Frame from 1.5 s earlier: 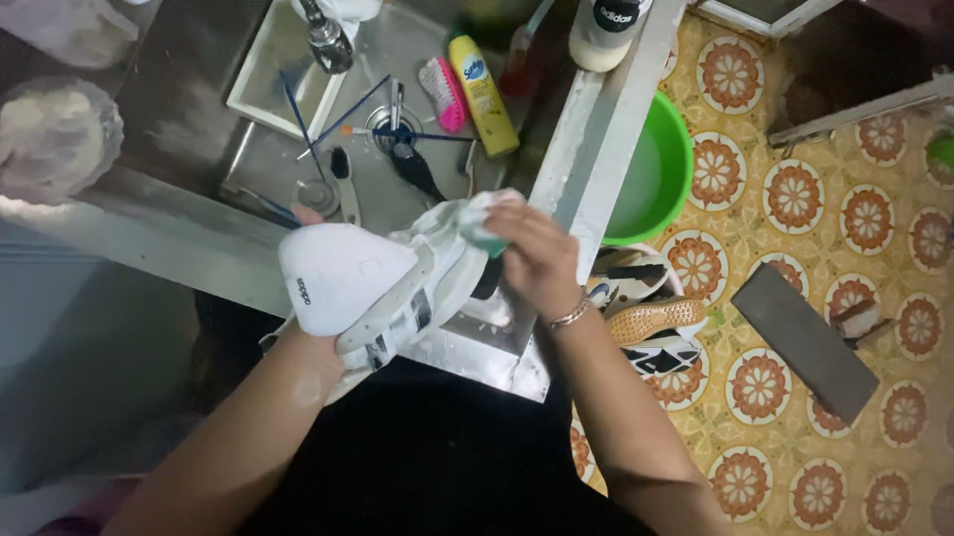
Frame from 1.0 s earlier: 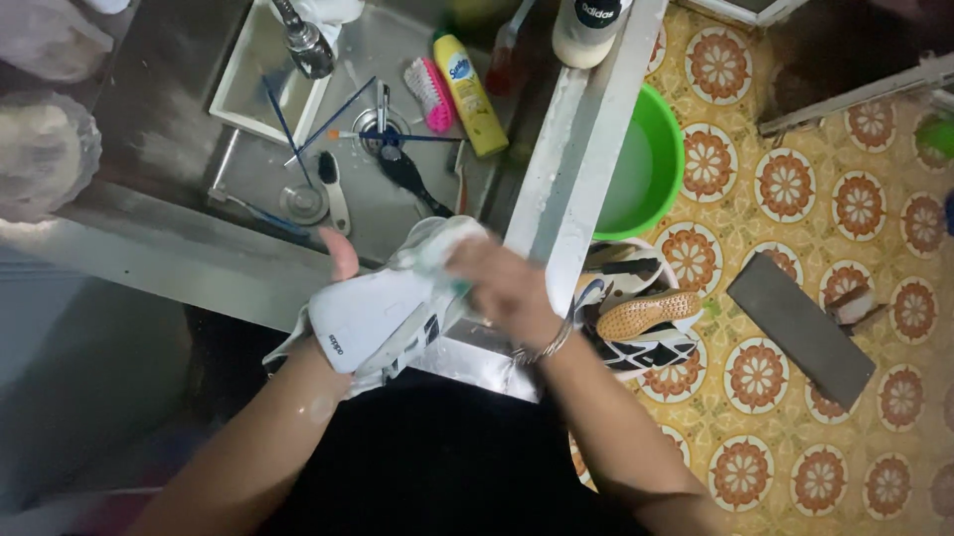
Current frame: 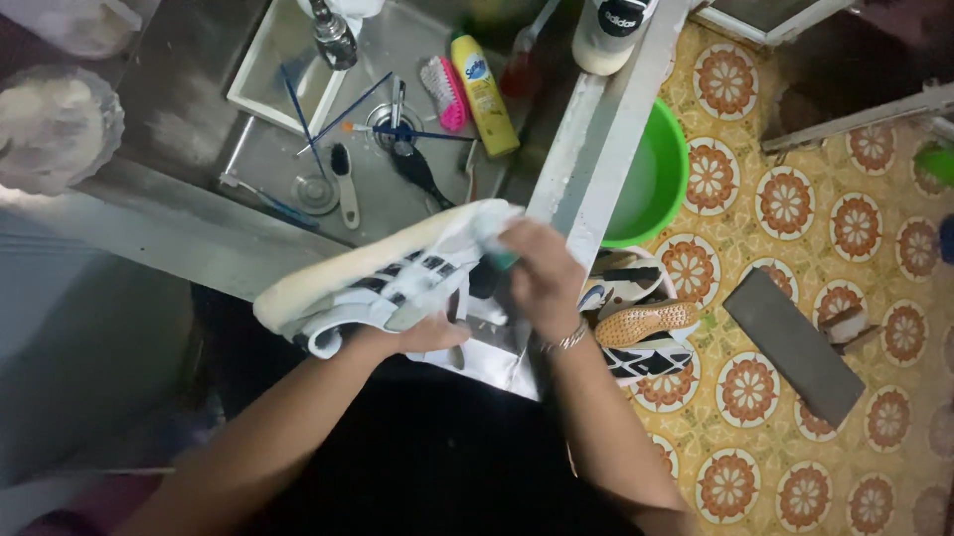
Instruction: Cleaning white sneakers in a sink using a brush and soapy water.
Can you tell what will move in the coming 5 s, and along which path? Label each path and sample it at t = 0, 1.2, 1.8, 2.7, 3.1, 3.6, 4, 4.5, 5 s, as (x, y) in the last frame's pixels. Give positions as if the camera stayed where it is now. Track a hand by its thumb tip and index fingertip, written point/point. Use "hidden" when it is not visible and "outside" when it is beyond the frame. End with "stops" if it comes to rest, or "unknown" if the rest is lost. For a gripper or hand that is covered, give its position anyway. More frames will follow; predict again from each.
white sneaker with black stripes: (391, 278) (392, 166) (381, 254) (397, 257) stops
yellow and green sponge: (501, 243) (553, 231) (559, 239) (493, 300) (538, 288) (488, 313) (538, 292) (494, 314) (545, 287)
left hand: (464, 336)/(466, 287) (396, 216)/(390, 225) (514, 231)/(489, 262) (516, 246)/(516, 265) (518, 248)/(507, 270) stops
right hand: (487, 279)/(479, 257) (591, 240)/(562, 211) (560, 266)/(577, 230) (524, 305)/(526, 286) (534, 305)/(532, 289) (525, 324)/(510, 303) (531, 318)/(525, 305) (529, 325)/(513, 308) (546, 294)/(546, 284)

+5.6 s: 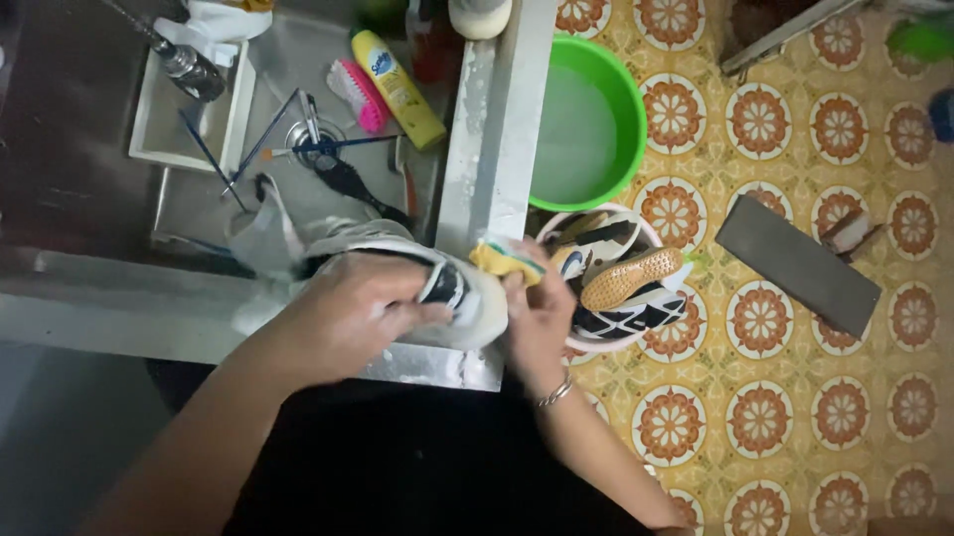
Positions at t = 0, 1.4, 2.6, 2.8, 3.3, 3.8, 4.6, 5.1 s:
white sneaker with black stripes: (365, 261) (401, 279) (383, 278) (378, 269) (359, 277) (307, 116) (317, 52) (317, 52)
white sneaker with black stripes: (480, 15) (480, 15) (480, 15) (480, 15) (480, 15) (480, 15) outside (354, 29)
yellow and green sponge: (507, 261) (468, 303) (451, 316) (405, 375) (446, 207) (383, 63) (465, 90) (490, 134)
left hand: (441, 309)/(434, 302) (445, 360)/(435, 332) (412, 387)/(414, 350) (408, 386)/(416, 349) (382, 367)/(384, 325) (343, 188)/(328, 169) (455, 22)/outside (363, 192)/(352, 150)
right hand: (517, 270)/(517, 248) (458, 327)/(450, 304) (445, 343)/(438, 326) (429, 359)/(420, 341) (444, 225)/(442, 208) (389, 56)/(385, 54) (470, 96)/(478, 82) (485, 145)/(496, 127)

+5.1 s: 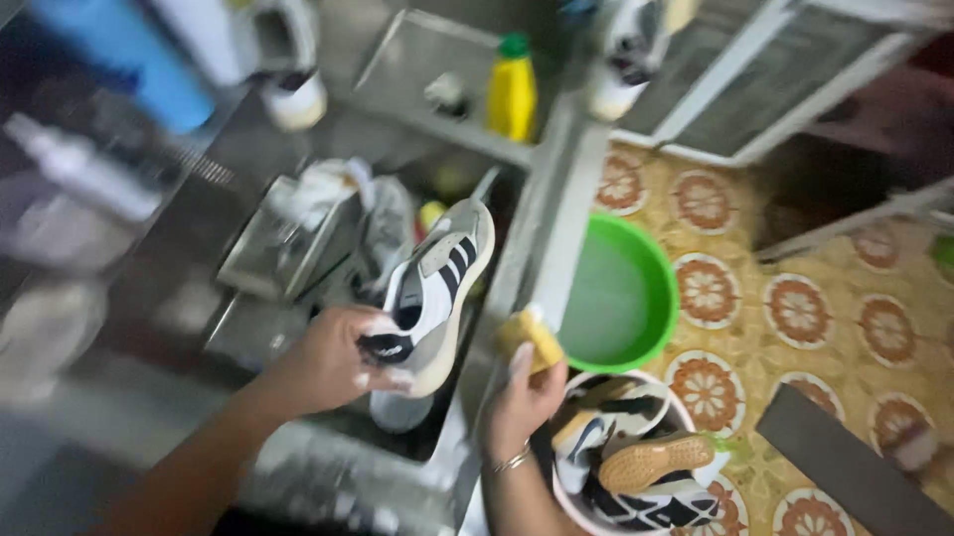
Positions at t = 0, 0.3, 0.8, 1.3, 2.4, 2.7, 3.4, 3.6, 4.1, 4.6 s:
white sneaker with black stripes: (440, 295) (301, 434) (248, 462) (299, 477) (347, 436) (346, 441) (348, 449) (345, 447) (342, 453) (356, 453)
yellow and green sponge: (529, 338) (473, 382) (376, 488) (414, 480) (352, 532) (356, 528) (420, 489) (433, 487) (426, 517) outside
left hand: (409, 385)/(407, 343) outside/(293, 485) outside/(351, 495) outside/(376, 494) outside/(372, 481) outside/(376, 489) (383, 533)/(381, 471) (380, 535)/(390, 468) (385, 533)/(390, 476) outside/(390, 486)
right hand: (524, 348)/(535, 331) (467, 401)/(481, 369) (377, 515)/(377, 474) (409, 523)/(401, 503) (380, 518)/(363, 496) (388, 529)/(372, 501) (422, 522)/(421, 502) (428, 525)/(426, 499) (442, 530)/(434, 517) outside

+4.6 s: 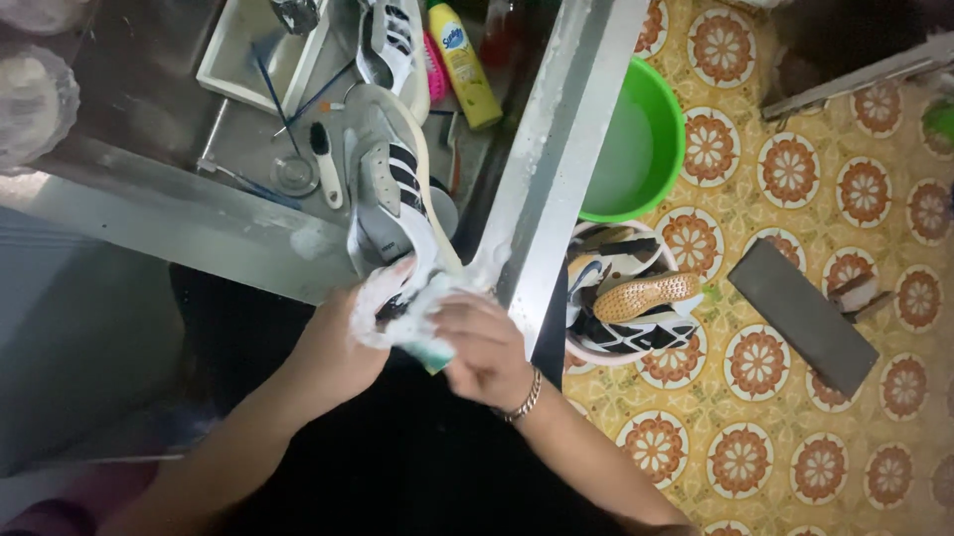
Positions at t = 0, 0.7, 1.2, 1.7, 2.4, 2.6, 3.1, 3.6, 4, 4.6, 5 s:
white sneaker with black stripes: (392, 194) (356, 235) (316, 247) (313, 250) (317, 250) (316, 249) (321, 246) (324, 239) (339, 234) stops
yellow and green sponge: (425, 337) (517, 268) (444, 287) (448, 278) (477, 267) (449, 289) (422, 319) (459, 281) (460, 297) (490, 287) (476, 299)
left hand: (410, 311)/(414, 268) (465, 305)/(448, 308) (429, 239)/(422, 244) (431, 236)/(430, 240) (436, 237)/(431, 244) (438, 235)/(434, 242) (443, 235)/(442, 249) (445, 236)/(445, 248) (454, 254)/(450, 255) stops
right hand: (459, 325)/(455, 307) (530, 287)/(543, 244) (460, 300)/(463, 290) (467, 291)/(465, 275) (484, 288)/(483, 272) (472, 306)/(467, 295) (461, 327)/(463, 323) (479, 297)/(483, 297) (482, 316)/(481, 309) (498, 304)/(491, 300) (491, 316)/(491, 317)

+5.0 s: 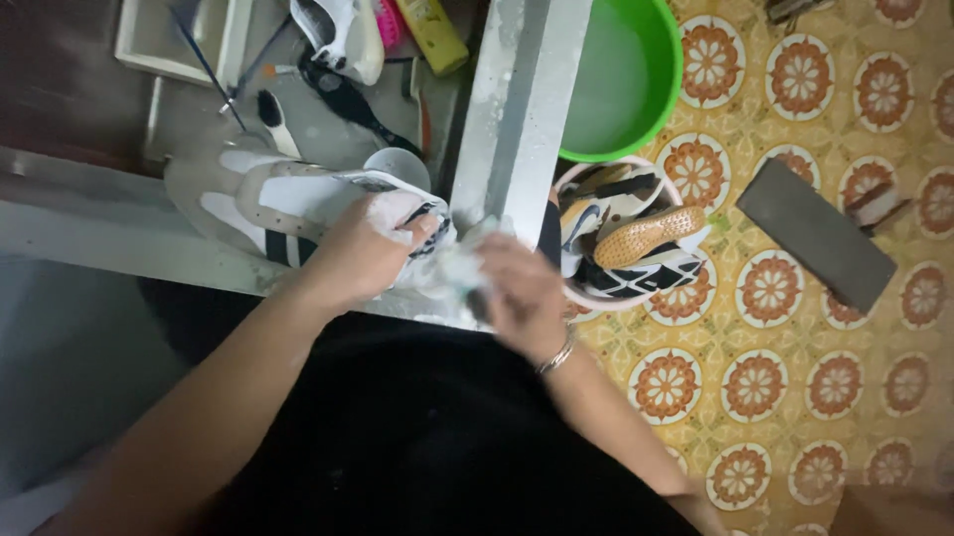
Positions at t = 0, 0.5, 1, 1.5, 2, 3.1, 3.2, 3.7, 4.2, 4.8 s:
white sneaker with black stripes: (304, 210) (308, 212) (304, 211) (309, 210) (313, 208) (335, 258) (328, 261) (223, 241) (205, 263) (257, 264)
yellow and green sponge: (462, 268) (474, 251) (448, 273) (424, 294) (515, 213) (496, 224) (488, 216) (398, 158) (382, 167) (384, 143)
left hand: (434, 221)/(424, 221) (436, 222)/(426, 222) (436, 223)/(427, 224) (437, 224)/(426, 229) (434, 239)/(427, 237) (254, 399)/(277, 356) (225, 390)/(255, 340) (176, 269)/(132, 295) (173, 270)/(192, 288) (253, 258)/(293, 251)
right hand: (480, 285)/(480, 286) (486, 272)/(486, 264) (476, 291)/(472, 288) (464, 290)/(473, 299) (520, 233)/(520, 221) (512, 221)/(515, 191) (500, 206)/(504, 172) (402, 163)/(418, 150) (388, 185)/(408, 179) (383, 161)/(398, 140)

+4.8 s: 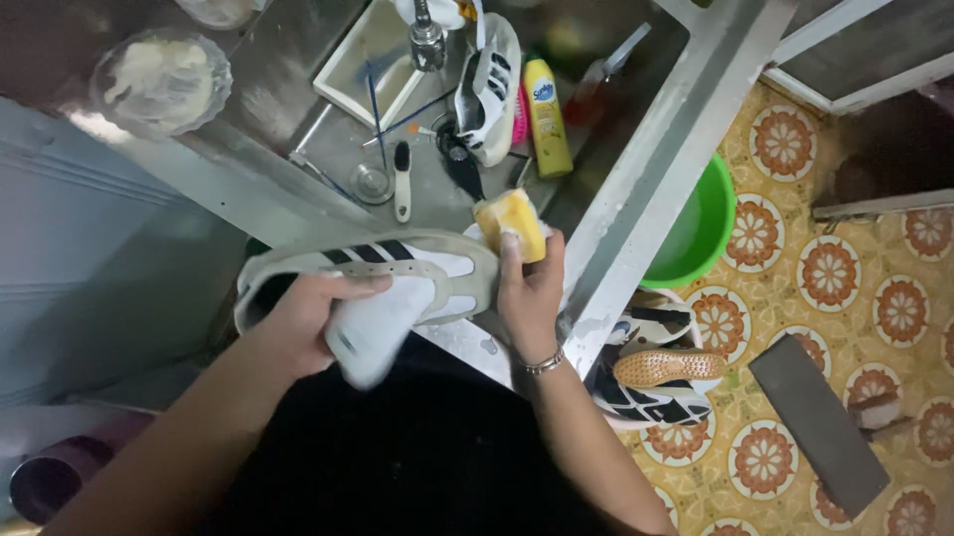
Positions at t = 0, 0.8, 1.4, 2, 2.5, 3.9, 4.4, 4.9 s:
white sneaker with black stripes: (373, 283) (390, 282) (406, 285) (412, 282) (419, 288) (415, 273) stops
yellow and green sponge: (510, 225) (521, 262) (531, 261) (471, 303) (506, 273) (493, 268) (496, 267) (543, 251)
left hand: (375, 278)/(400, 281) (468, 332)/(460, 302) (482, 344)/(483, 305) (485, 346)/(487, 319) (489, 344)/(493, 303) (493, 336)/(490, 293) (498, 341)/(500, 310) (502, 335)/(492, 287)
right hand: (506, 238)/(519, 225) (519, 274)/(544, 253) (511, 294)/(521, 273) (474, 327)/(471, 312) (506, 300)/(505, 285) (503, 279)/(509, 251) (510, 276)/(516, 252) (525, 269)/(545, 239)

